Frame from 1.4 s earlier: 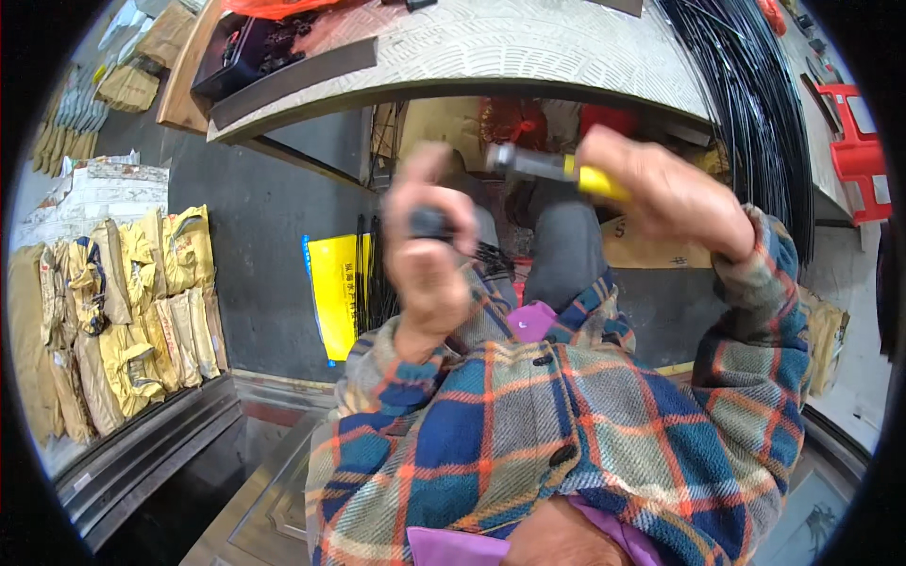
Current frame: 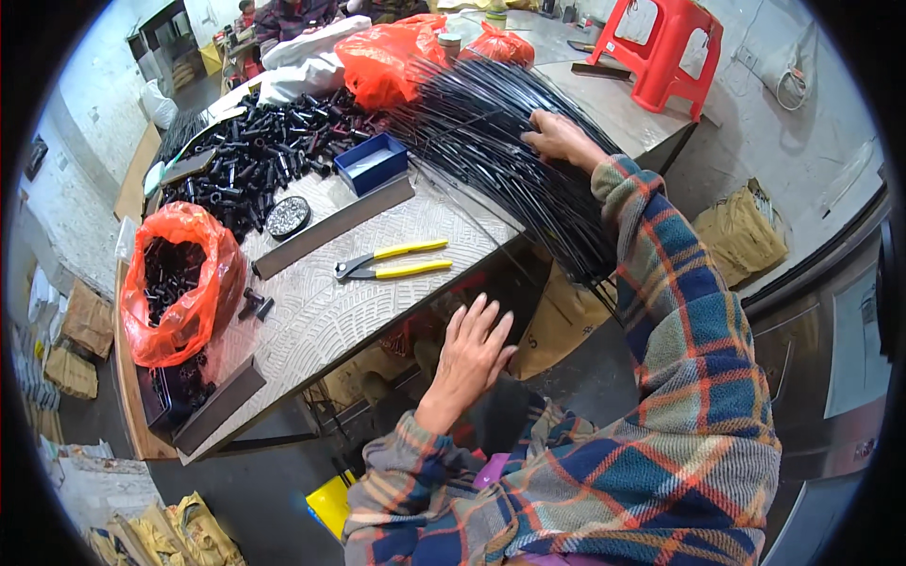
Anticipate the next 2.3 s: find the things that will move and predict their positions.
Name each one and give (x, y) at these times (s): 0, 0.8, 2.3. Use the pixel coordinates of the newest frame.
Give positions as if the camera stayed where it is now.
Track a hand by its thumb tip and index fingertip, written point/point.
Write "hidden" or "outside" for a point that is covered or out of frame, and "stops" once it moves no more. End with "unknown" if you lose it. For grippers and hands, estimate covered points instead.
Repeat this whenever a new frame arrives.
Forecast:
bunch of thin black metal ribs: hidden (550, 22) (369, 245)
left hand: (510, 351)/(509, 315) (577, 206)/(553, 162) (331, 195)/(352, 166)
right hand: (523, 136)/(537, 136) outside (433, 313)/(407, 295)

